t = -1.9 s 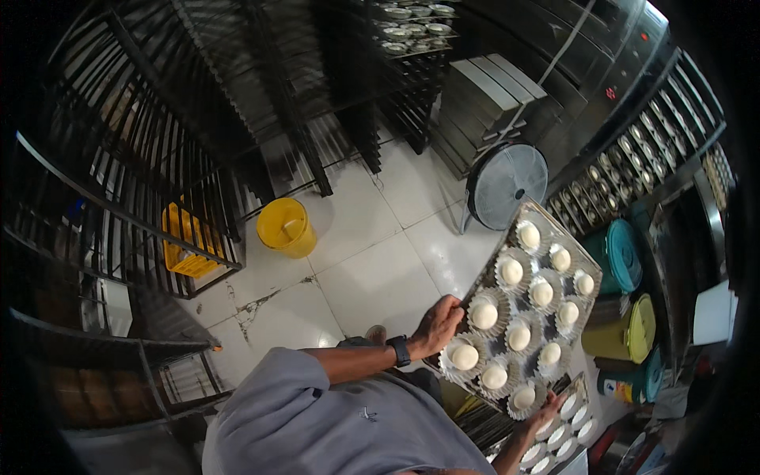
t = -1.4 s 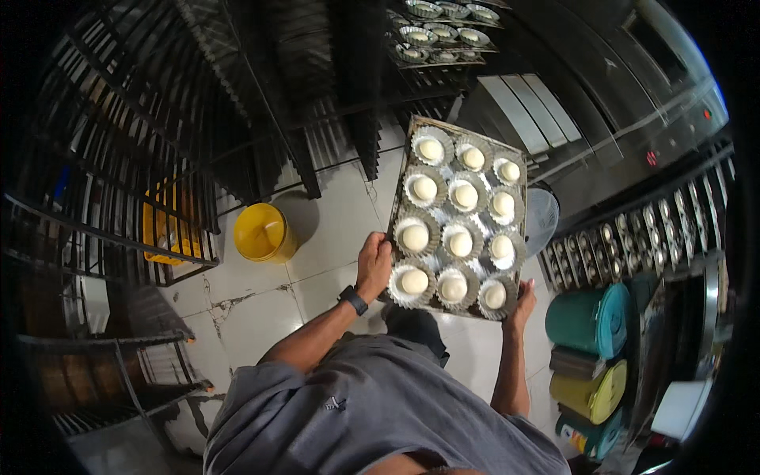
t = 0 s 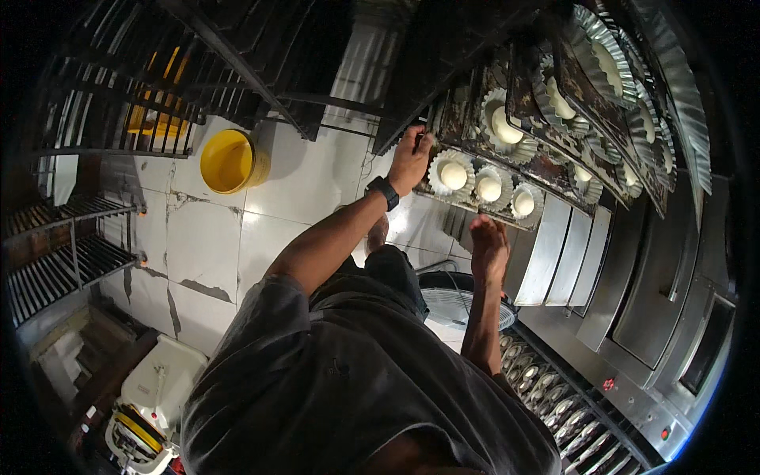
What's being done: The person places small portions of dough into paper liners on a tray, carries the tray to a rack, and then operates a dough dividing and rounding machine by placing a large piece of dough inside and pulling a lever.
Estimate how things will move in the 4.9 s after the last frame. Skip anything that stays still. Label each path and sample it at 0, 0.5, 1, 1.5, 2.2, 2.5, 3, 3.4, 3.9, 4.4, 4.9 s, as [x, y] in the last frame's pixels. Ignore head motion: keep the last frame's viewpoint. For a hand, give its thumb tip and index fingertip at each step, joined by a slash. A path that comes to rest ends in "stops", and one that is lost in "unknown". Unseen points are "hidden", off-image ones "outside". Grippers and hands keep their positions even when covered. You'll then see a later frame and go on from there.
metal tray of fluted cups with dough: [499, 160] [508, 127] [520, 120] hidden hidden hidden hidden hidden hidden hidden hidden
left hand: [428, 135]/[422, 132] [324, 221]/[322, 216] [320, 297]/[317, 293] [301, 314]/[298, 310] [239, 372]/[248, 362] [198, 398]/[205, 389] [203, 450]/[207, 448] [219, 467]/[225, 469] [231, 471]/outside outside outside
right hand: [494, 225]/[491, 217] [503, 133]/[500, 126] [498, 116]/[487, 110] [396, 235]/[396, 231] [198, 283]/[200, 279] [151, 360]/[149, 358] [199, 455]/[198, 457] [232, 474]/outside outside outside outside/[229, 474]

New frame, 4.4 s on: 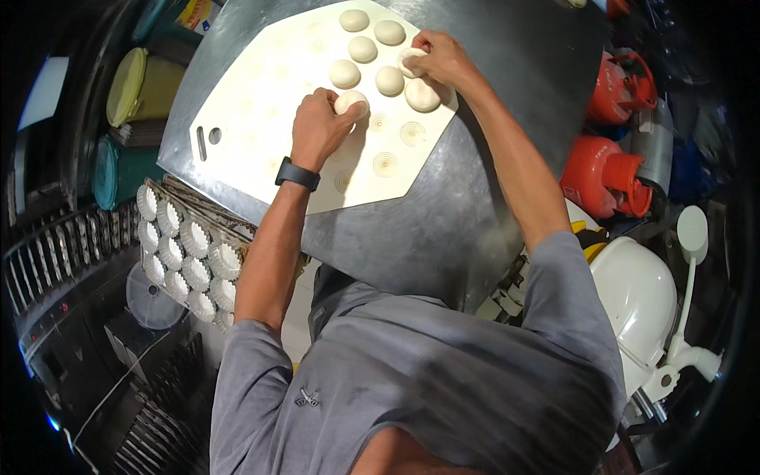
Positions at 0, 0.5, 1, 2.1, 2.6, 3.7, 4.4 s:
round dough ball: [350, 104] hidden hidden [205, 266] [199, 269] stops
round dough ball: [344, 74] [340, 76] [277, 193] [228, 289] stops
round dough ball: [412, 62] hidden hidden [203, 233] stops
round dough ball: [422, 95] [418, 95] [383, 107] [230, 256] stops
round dough ball: [354, 20] [354, 20] [354, 20] [354, 20] [354, 20] [368, 20] [174, 245]
round dough ball: [389, 32] [389, 32] [389, 32] [389, 32] [389, 32] [418, 39] [171, 214]
left hand: [360, 112]/[338, 107] [348, 69]/[334, 71] [285, 194]/[273, 179] [206, 268]/[199, 258] [247, 193]/[236, 178] [367, 29]/[356, 18] [178, 243]/[171, 239]
right hand: [410, 60]/[419, 46] [422, 88]/[434, 82] [389, 111]/[390, 96] [208, 231]/[199, 223] [358, 90]/[366, 73] [417, 35]/[428, 28] [171, 212]/[168, 201]

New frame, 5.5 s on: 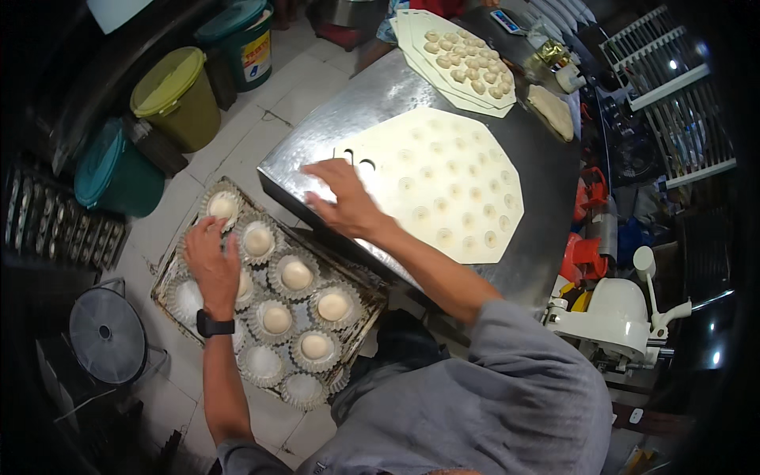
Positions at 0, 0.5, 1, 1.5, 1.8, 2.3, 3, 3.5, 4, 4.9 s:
cream plastic dough rounding plate: [437, 184] [444, 184] [456, 181] [449, 187] [446, 187] [453, 190] stops
left hand: [230, 237]/[221, 219] [387, 186]/[377, 160] [373, 188]/[368, 163] [369, 176]/[368, 156] [352, 161]/[343, 142] [361, 175]/[340, 151] stops
right hand: [315, 195]/[311, 171] [437, 206]/[447, 184] [442, 210]/[448, 191] [499, 220]/[507, 201] [513, 256]/[525, 241] stops

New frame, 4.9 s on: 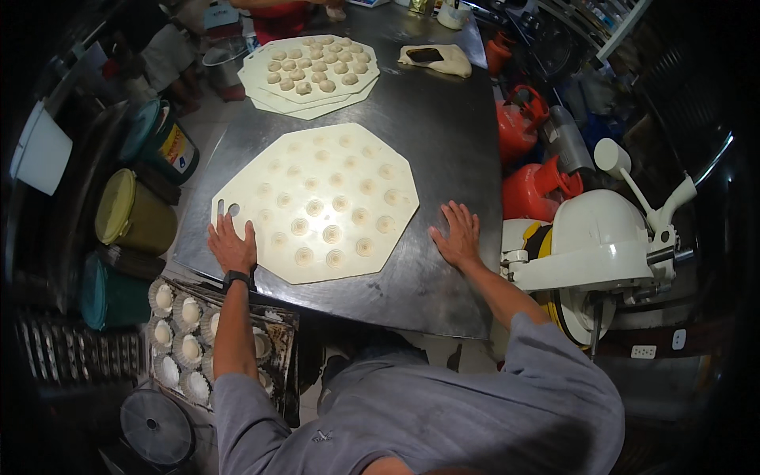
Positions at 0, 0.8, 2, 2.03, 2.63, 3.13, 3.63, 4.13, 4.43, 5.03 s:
cream plastic dough rounding plate: [311, 68] [311, 68] [311, 68] [311, 68] [311, 68] [421, 159] [425, 170] [409, 264] [414, 304] [467, 398]

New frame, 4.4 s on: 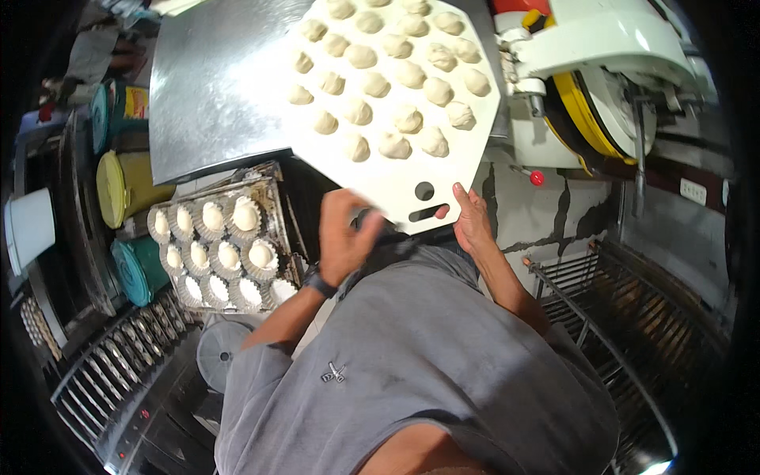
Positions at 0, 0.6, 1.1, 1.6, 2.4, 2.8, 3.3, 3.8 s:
cream plastic dough rounding plate: [386, 95] [542, 237] [598, 246] [614, 169] [631, 175] [627, 173] [624, 162] [626, 165]
left hand: [373, 214]/[364, 204] [362, 239]/[388, 217] [493, 194]/[507, 187] [531, 141]/[531, 142] [524, 104]/[516, 111] [520, 101]/[512, 105] [526, 104]/[518, 108] [531, 103]/[521, 107]
right hand: [455, 183]/[445, 182] [549, 247]/[540, 253] [582, 278]/[575, 278] [598, 206]/[592, 206] [596, 161]/[585, 161] [598, 164]/[588, 161] [596, 167]/[585, 167] [600, 171]/[590, 174]

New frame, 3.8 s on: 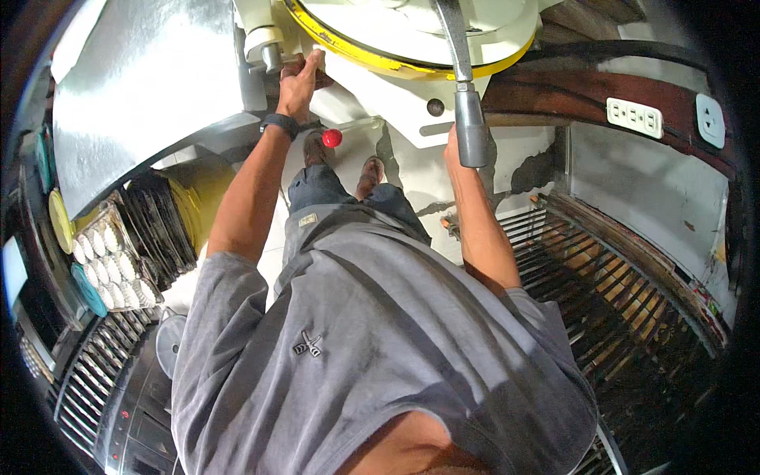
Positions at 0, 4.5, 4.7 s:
long chrome press lever: hidden [659, 396] [604, 286]
left hand: [317, 51]/[320, 59] [659, 347]/[667, 349] [596, 294]/[612, 314]
right hand: [472, 108]/[457, 115] [514, 355]/[525, 353] [517, 353]/[527, 353]

